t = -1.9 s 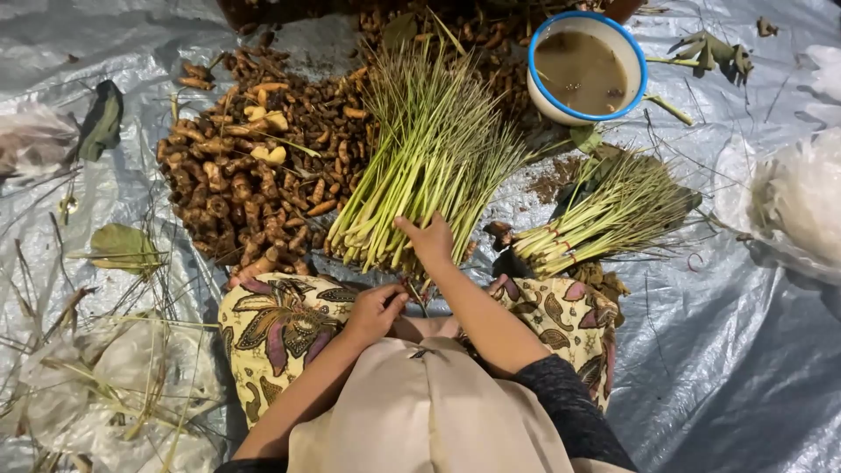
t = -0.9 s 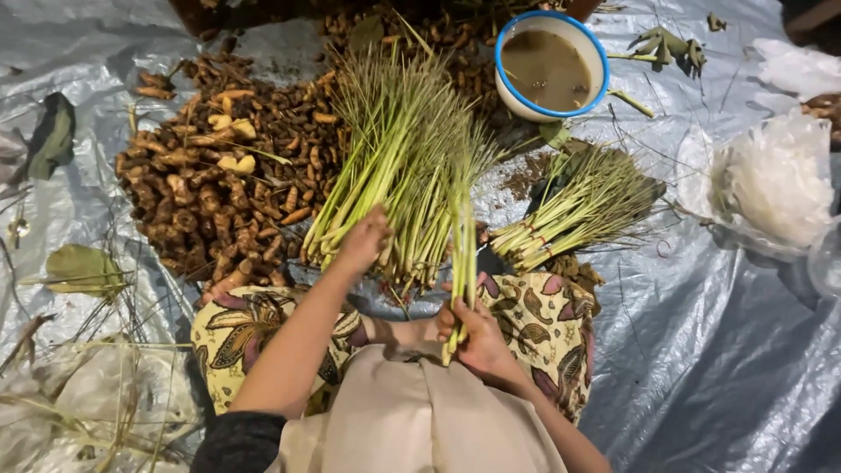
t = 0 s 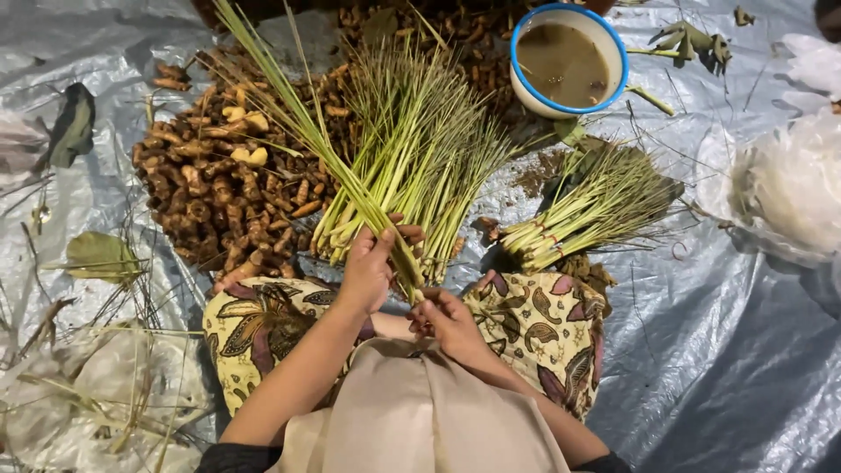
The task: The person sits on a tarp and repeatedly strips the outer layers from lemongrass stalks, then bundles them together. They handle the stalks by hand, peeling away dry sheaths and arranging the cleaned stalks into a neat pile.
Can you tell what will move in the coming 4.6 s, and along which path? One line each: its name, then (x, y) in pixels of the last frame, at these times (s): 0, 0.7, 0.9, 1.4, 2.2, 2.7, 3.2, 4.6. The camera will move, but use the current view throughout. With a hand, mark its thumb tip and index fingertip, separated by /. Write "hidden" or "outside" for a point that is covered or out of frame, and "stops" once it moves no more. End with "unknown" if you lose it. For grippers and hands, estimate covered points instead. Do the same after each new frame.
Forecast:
small bunch of lemongrass stalks: (348, 181) (347, 181) (394, 198) (406, 197) (498, 224) (468, 206) (398, 191) (339, 212)
left hand: (387, 228)/(395, 217) (400, 245)/(404, 229) (431, 270)/(431, 248) (423, 276)/(435, 270) (426, 299)/(440, 307) (406, 270)/(432, 291) (412, 272)/(424, 277) (406, 260)/(410, 256)
right hand: (427, 301)/(421, 294) (425, 313)/(441, 285) (421, 317)/(437, 313) (415, 327)/(440, 321) (474, 255)/(466, 252) (445, 256)/(440, 254) (438, 269)/(420, 258) (418, 292)/(417, 285)

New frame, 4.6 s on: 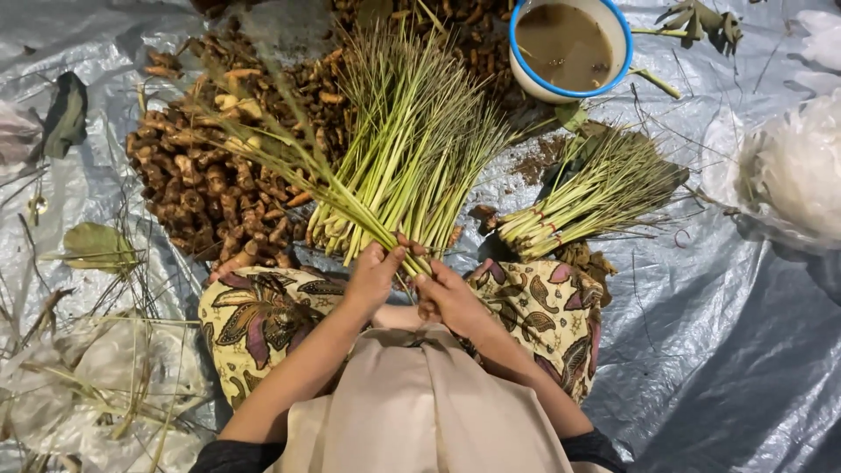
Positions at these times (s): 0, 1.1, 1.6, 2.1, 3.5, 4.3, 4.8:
small bunch of lemongrass stalks: (339, 197) (326, 248) (253, 245) (263, 249) (337, 230) stops
left hand: (407, 246)/(412, 242) (392, 276)/(384, 271) (319, 241)/(313, 246) (336, 261)/(329, 261) (406, 277)/(403, 270) (423, 259)/(403, 258) (417, 270)/(411, 264)
right hand: (420, 278)/(418, 271) (431, 276)/(427, 292) (389, 284)/(391, 285) (394, 285)/(398, 291) (415, 263)/(421, 249) (416, 263)/(424, 241) (418, 258)/(428, 236)

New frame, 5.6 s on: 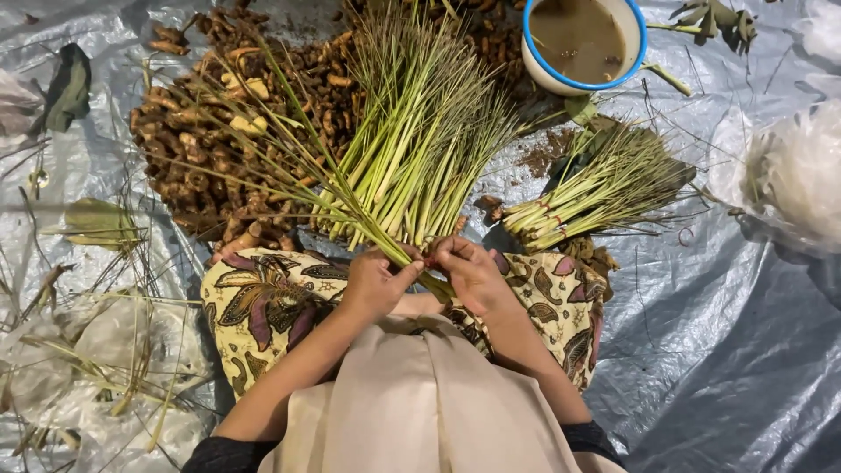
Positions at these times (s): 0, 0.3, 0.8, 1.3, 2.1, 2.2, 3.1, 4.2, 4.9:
small bunch of lemongrass stalks: (357, 214) (363, 215) (377, 219) (324, 223) (335, 238) (344, 237) (335, 240) (341, 243) (323, 245)
thin red rubber band: (426, 260) (431, 264) (435, 269) (442, 274) (415, 245) (421, 250) (419, 251) (430, 250) (426, 262)
left hand: (419, 268)/(419, 262) (422, 269)/(422, 263) (431, 275)/(432, 266) (405, 264)/(406, 259) (400, 238)/(395, 238) (410, 243)/(407, 244) (378, 240)/(378, 242) (386, 235)/(386, 239) (406, 258)/(401, 255)
right hand: (436, 255)/(434, 257) (460, 241)/(460, 242) (475, 248)/(472, 259) (484, 258)/(466, 239) (438, 250)/(420, 232) (422, 253)/(416, 256) (466, 257)/(466, 234) (464, 268)/(465, 281) (505, 265)/(510, 204)

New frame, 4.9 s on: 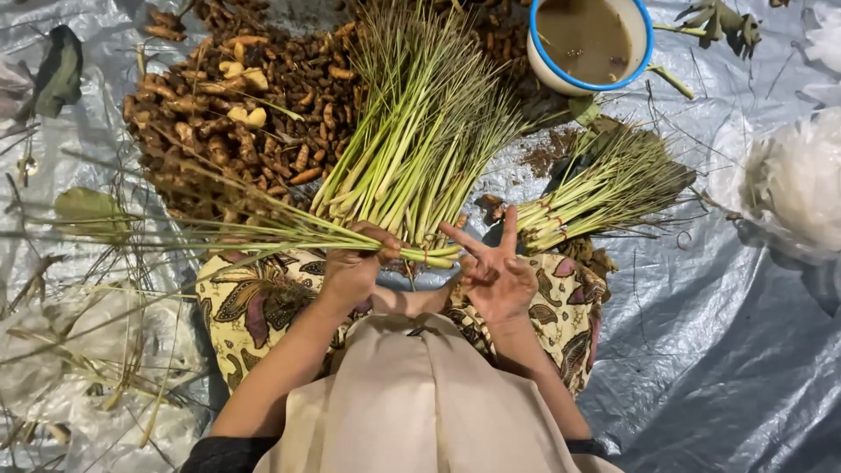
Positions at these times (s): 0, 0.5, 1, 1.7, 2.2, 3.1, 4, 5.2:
small bunch of lemongrass stalks: (322, 239) (361, 188) (422, 198) (490, 194) (492, 194) (366, 166) (446, 167) (595, 199)
left hand: (405, 254)/(401, 251) (416, 254)/(413, 252) (430, 261)/(396, 268) (446, 285)/(446, 314) (445, 270)/(447, 290) (374, 190)/(396, 185) (446, 242)/(449, 243) (410, 283)/(414, 279)
right hand: (505, 262)/(510, 200) (446, 273)/(444, 251) (425, 270)/(413, 285) (478, 204)/(469, 214) (478, 206)/(464, 218) (495, 229)/(438, 214) (470, 238)/(447, 227) (567, 209)/(612, 209)

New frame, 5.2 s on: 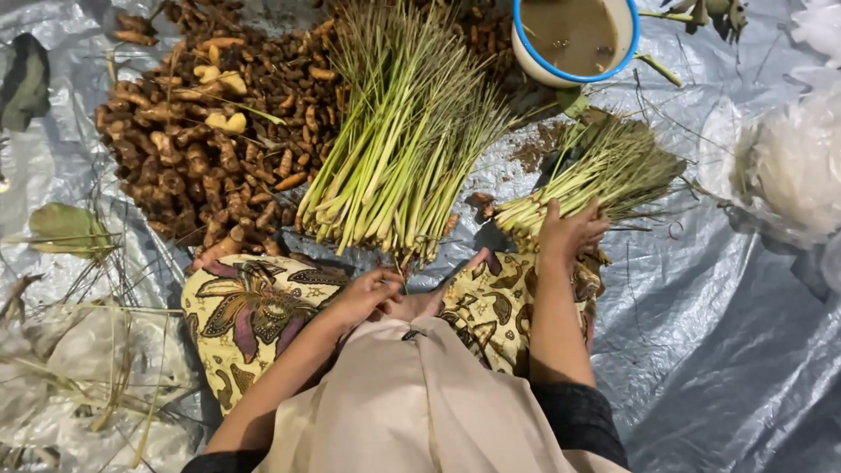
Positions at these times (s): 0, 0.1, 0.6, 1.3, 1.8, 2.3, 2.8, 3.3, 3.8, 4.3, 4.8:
small bunch of lemongrass stalks: hidden hidden (422, 147) (449, 184) (562, 251) (633, 298) (410, 210) (400, 184) (387, 171) (385, 175) (343, 171)
left hand: (395, 284)/(400, 279) (399, 289)/(404, 288) (378, 209)/(376, 199) (371, 208)/(368, 190) (366, 209)/(363, 190) (386, 214)/(367, 198) (414, 226)/(427, 206) (413, 220)/(426, 203) (410, 216)/(423, 208) (434, 238)/(433, 233) (416, 231)/(419, 223)
right hand: (551, 201)/(595, 200) (529, 194)/(555, 181) (394, 193)/(417, 186) (436, 208)/(427, 210) (531, 252)/(533, 244) (588, 281)/(591, 260) (408, 313)/(408, 292) (434, 265)/(422, 271) (486, 233)/(434, 225) (496, 235)/(445, 217) (423, 245)/(419, 235)

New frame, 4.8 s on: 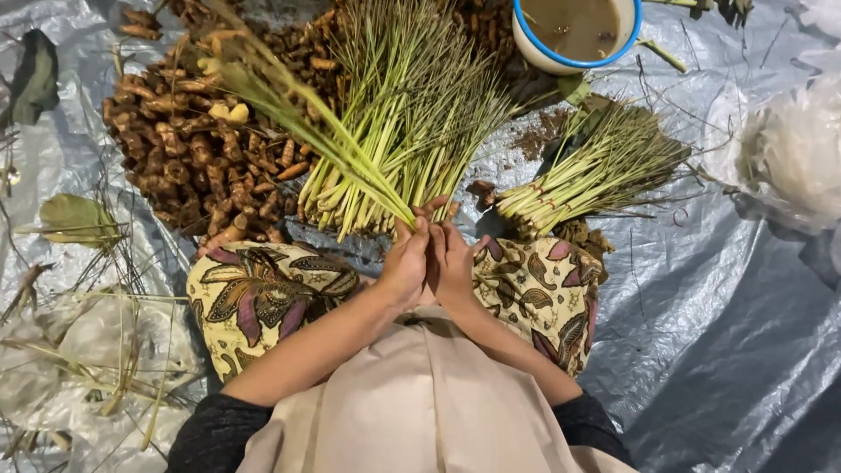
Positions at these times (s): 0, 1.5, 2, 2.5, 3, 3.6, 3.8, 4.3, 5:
small bunch of lemongrass stalks: (352, 158) (272, 275) (259, 304) (286, 311) (303, 304) (327, 308) (328, 306) (331, 298) (323, 304)
thin red rubber band: hidden hidden hidden hidden (397, 249) (404, 252) (417, 242) (410, 257) (434, 258)
left hand: (425, 216)/(428, 208) (378, 309)/(373, 254) (333, 256)/(323, 252) (360, 262)/(340, 263) (377, 253)/(372, 263) (396, 283)/(396, 267) (404, 273)/(396, 270) (404, 261)/(407, 265) (403, 276)/(406, 278)
right hand: (431, 232)/(428, 223) (377, 296)/(376, 292) (416, 239)/(410, 232) (382, 259)/(382, 265) (402, 249)/(403, 247) (422, 221)/(412, 230) (438, 217)/(436, 223) (413, 259)/(425, 255) (462, 238)/(453, 239)

